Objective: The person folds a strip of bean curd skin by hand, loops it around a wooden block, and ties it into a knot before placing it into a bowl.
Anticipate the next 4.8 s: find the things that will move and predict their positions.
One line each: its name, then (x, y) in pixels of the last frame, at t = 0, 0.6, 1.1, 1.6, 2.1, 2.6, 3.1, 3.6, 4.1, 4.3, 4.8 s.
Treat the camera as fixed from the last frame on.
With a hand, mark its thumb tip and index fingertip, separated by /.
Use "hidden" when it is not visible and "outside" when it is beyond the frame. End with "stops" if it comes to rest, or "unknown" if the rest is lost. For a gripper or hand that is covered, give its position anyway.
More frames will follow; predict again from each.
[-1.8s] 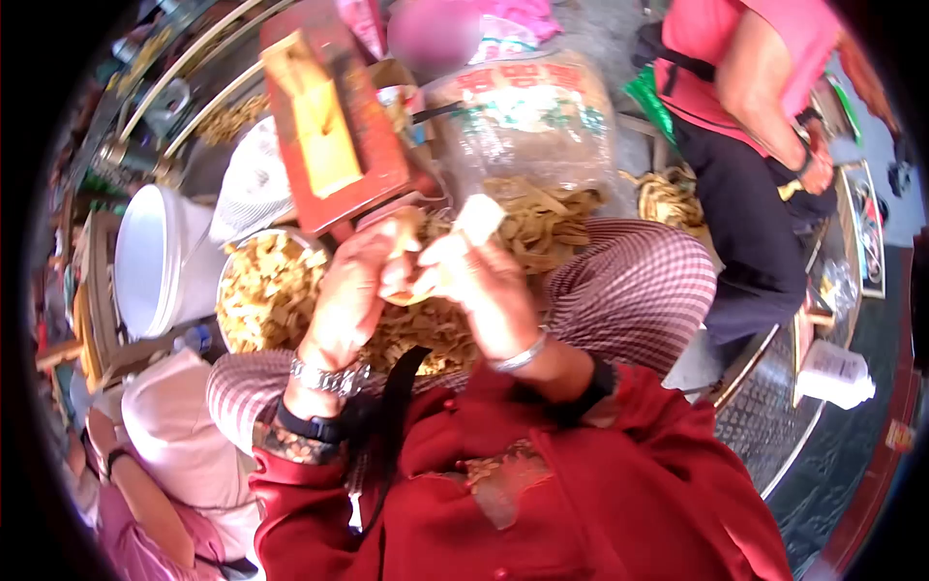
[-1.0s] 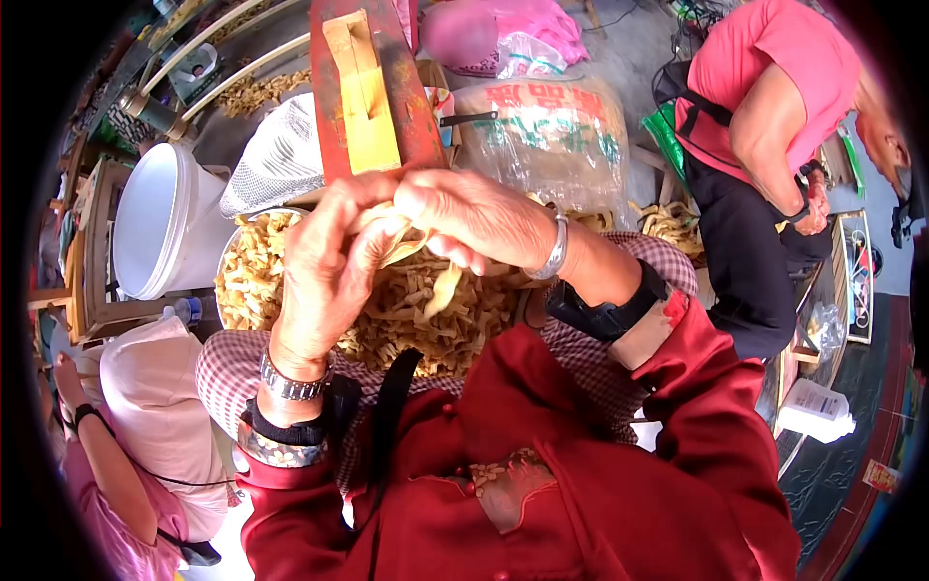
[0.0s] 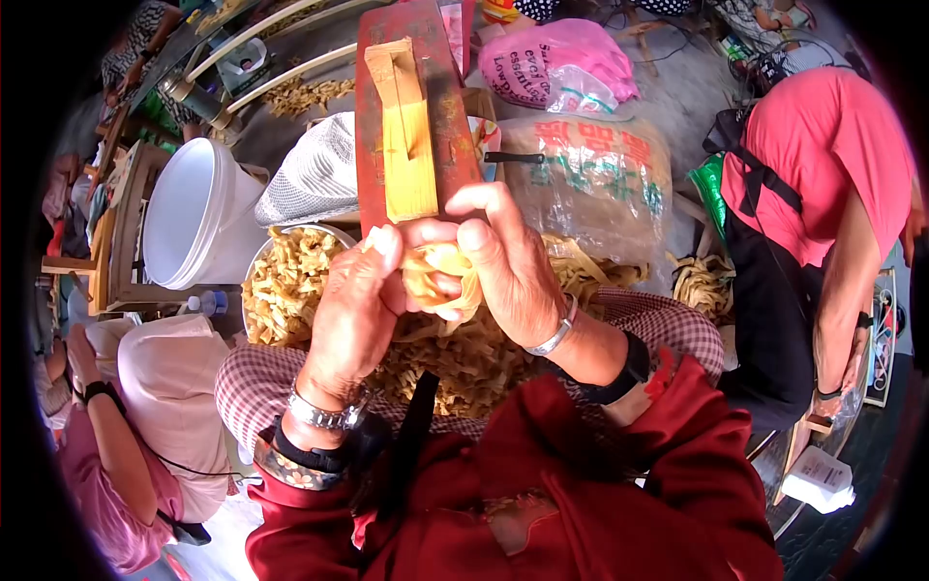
long yellow bean curd skin strip: (443, 276) (451, 256) (424, 276) (406, 237) (418, 102) (384, 254) (477, 208) (423, 256) (387, 237) (401, 236) (392, 237)
left hand: (387, 225)/(452, 230) (302, 215)/(383, 224) (411, 235)/(416, 237) (346, 203)/(350, 210) (366, 90)/(370, 97) (420, 279)/(417, 300) (445, 259)/(460, 253) (409, 248)/(402, 224) (363, 229)/(411, 176) (413, 242)/(426, 178) (323, 174)/(397, 187)
right hand: (469, 218)/(452, 215) (484, 257)/(490, 261) (447, 279)/(442, 279) (455, 243)/(473, 268) (465, 103)/(472, 112) (403, 256)/(419, 261) (452, 216)/(442, 207) (412, 203)/(412, 245) (422, 215)/(416, 227) (431, 204)/(425, 216) (464, 197)/(472, 215)

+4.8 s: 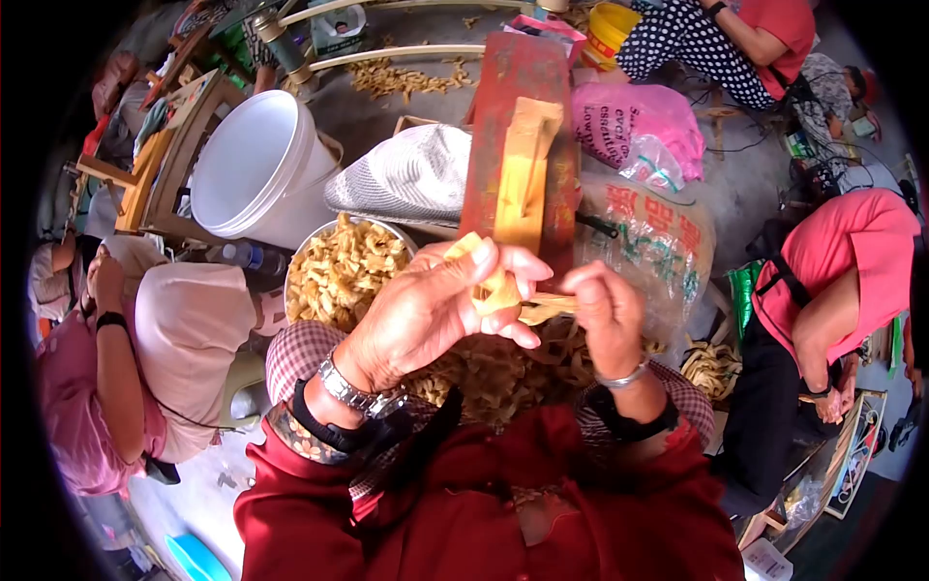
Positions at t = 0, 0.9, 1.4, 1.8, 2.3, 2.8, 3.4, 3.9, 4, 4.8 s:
long yellow bean curd skin strip: (511, 301) (534, 266) (573, 206) (447, 376) (533, 310) (525, 330) (527, 325) (515, 344) (516, 325) (523, 310)
left hand: (483, 236)/(539, 268) (481, 208)/(482, 217) (495, 156)/(488, 172) (522, 346)/(494, 359) (530, 339)/(537, 332) (509, 314)/(526, 298) (550, 346)/(564, 293) (523, 278)/(563, 319) (502, 260)/(547, 309) (531, 292)/(526, 291)
right hand: (574, 281)/(570, 292) (570, 294)/(580, 306) (592, 210)/(597, 229) (487, 383)/(494, 361) (554, 330)/(558, 331) (535, 308)/(528, 321) (556, 305)/(530, 299) (584, 318)/(548, 286) (598, 306)/(566, 297) (539, 327)/(536, 330)

